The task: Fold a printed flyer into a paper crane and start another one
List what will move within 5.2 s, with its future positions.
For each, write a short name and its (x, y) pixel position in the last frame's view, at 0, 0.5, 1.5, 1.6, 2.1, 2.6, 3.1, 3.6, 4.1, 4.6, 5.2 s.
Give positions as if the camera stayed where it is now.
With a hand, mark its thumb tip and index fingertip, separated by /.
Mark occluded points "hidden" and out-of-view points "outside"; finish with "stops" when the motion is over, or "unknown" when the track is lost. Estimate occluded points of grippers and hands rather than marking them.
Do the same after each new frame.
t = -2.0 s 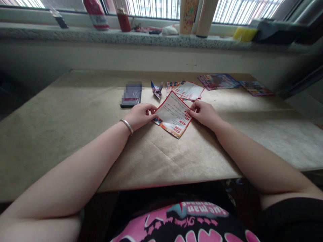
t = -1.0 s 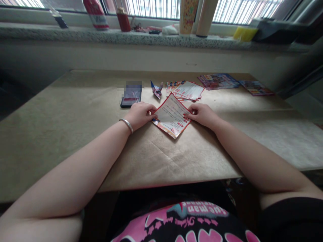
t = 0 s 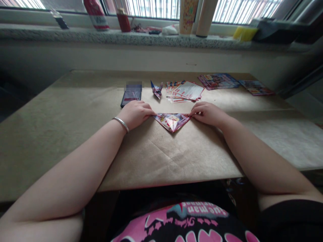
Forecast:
red-bordered square printed flyer: (173, 121) (171, 113) (171, 111) (171, 111) (170, 110) (170, 109) stops
left hand: (152, 114)/(156, 116) (150, 112)/(153, 107) (165, 130)/(170, 124) (165, 127)/(169, 124) (161, 117)/(160, 120) (162, 116)/(158, 119) (160, 117)/(156, 119) (161, 116)/(157, 119) (162, 119)/(164, 115) (162, 121)/(163, 120) (163, 118)/(164, 118)
right hand: (192, 115)/(188, 118) (192, 113)/(189, 113) (189, 116)/(188, 115) (188, 116)/(187, 116) (185, 117)/(184, 117) (180, 122)/(179, 121) (183, 123)/(181, 121) (179, 122)/(175, 120) (178, 121)/(175, 119) stops

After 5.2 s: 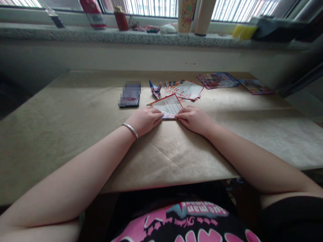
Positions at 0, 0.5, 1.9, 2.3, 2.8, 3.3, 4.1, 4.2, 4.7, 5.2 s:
left hand: (162, 119)/(163, 118) (162, 118)/(163, 117) (162, 117)/(162, 115) (166, 123)/(168, 113) (168, 123)/(169, 113) (172, 124)/(173, 113) (174, 125)/(176, 114) stops
right hand: (178, 119)/(174, 120) (178, 118)/(174, 118) (181, 118)/(177, 119) (180, 117)/(177, 118) (182, 115)/(177, 117) (184, 115)/(180, 117) (185, 115)/(180, 116) (185, 114)/(180, 116) stops

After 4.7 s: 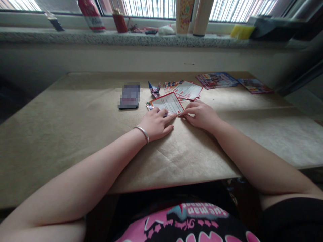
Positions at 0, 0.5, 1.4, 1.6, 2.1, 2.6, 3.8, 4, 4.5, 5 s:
left hand: (174, 127)/(176, 115) (174, 127)/(176, 116) (174, 127)/(175, 116) (174, 126)/(175, 116) (171, 127)/(176, 117) (169, 126)/(173, 117) (159, 116)/(161, 114) (160, 115)/(159, 118) (170, 118)/(167, 120) (165, 115)/(161, 117)
right hand: (186, 115)/(181, 116) (185, 117)/(181, 118) (194, 114)/(189, 116) (186, 116)/(181, 117) (182, 118)/(179, 120) (182, 119)/(179, 120) (182, 118)/(181, 119) (181, 118)/(180, 118) (175, 120)/(175, 121) (183, 119)/(182, 119)

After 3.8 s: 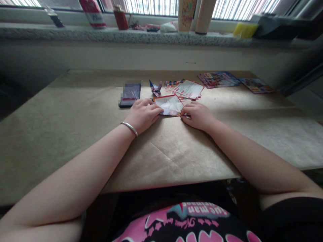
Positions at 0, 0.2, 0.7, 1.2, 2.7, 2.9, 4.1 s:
left hand: (160, 115)/(162, 113) (161, 113)/(160, 116) (171, 116)/(168, 118) (165, 114)/(162, 116) (169, 116)/(168, 118) (169, 116)/(165, 119) (161, 115)/(161, 115)
right hand: (183, 117)/(182, 118) (182, 117)/(181, 117) (176, 119)/(176, 120) (184, 117)/(183, 118) (176, 117)/(176, 120) (177, 117)/(176, 120) (189, 120)/(188, 121)

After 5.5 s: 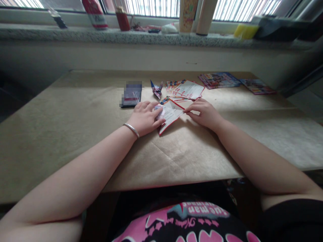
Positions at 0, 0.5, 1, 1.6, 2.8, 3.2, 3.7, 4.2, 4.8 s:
red-bordered square printed flyer: (170, 114) (173, 114) (177, 113) (179, 114) (182, 115) (190, 117) (185, 113) stops
left hand: (164, 120)/(163, 109) (167, 125)/(169, 115) (168, 128)/(173, 118) (170, 129)/(174, 123) (168, 128)/(173, 121) (169, 130)/(178, 120) (172, 131)/(179, 120) (170, 130)/(179, 121) (171, 128)/(175, 119)
right hand: (186, 113)/(184, 114) (185, 117)/(185, 119) (186, 121)/(186, 122) (185, 116)/(187, 117) (185, 118)/(191, 120) (193, 117)/(196, 121) (186, 110)/(187, 109) (182, 116)/(185, 120) (182, 115)/(185, 116)

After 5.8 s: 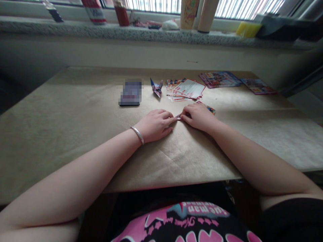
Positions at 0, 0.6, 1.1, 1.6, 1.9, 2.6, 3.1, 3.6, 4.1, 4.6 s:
red-bordered square printed flyer: (181, 116) (180, 117) (180, 117) (180, 117) (178, 118) (179, 114) (179, 113) (179, 113) (178, 108) (177, 106)
left hand: (172, 129)/(178, 121) (172, 129)/(177, 121) (173, 127)/(175, 121) (168, 124)/(169, 123) (167, 121)/(169, 119) (167, 124)/(169, 117) (168, 124)/(171, 116) (169, 123)/(171, 118) stops
right hand: (181, 116)/(184, 117) (181, 117)/(184, 118) (181, 117)/(185, 118) (181, 117)/(185, 118) (180, 117)/(183, 119) (183, 111)/(182, 112) (185, 113)/(184, 114) (185, 113)/(185, 114) (178, 117)/(174, 118) (179, 116)/(172, 118)

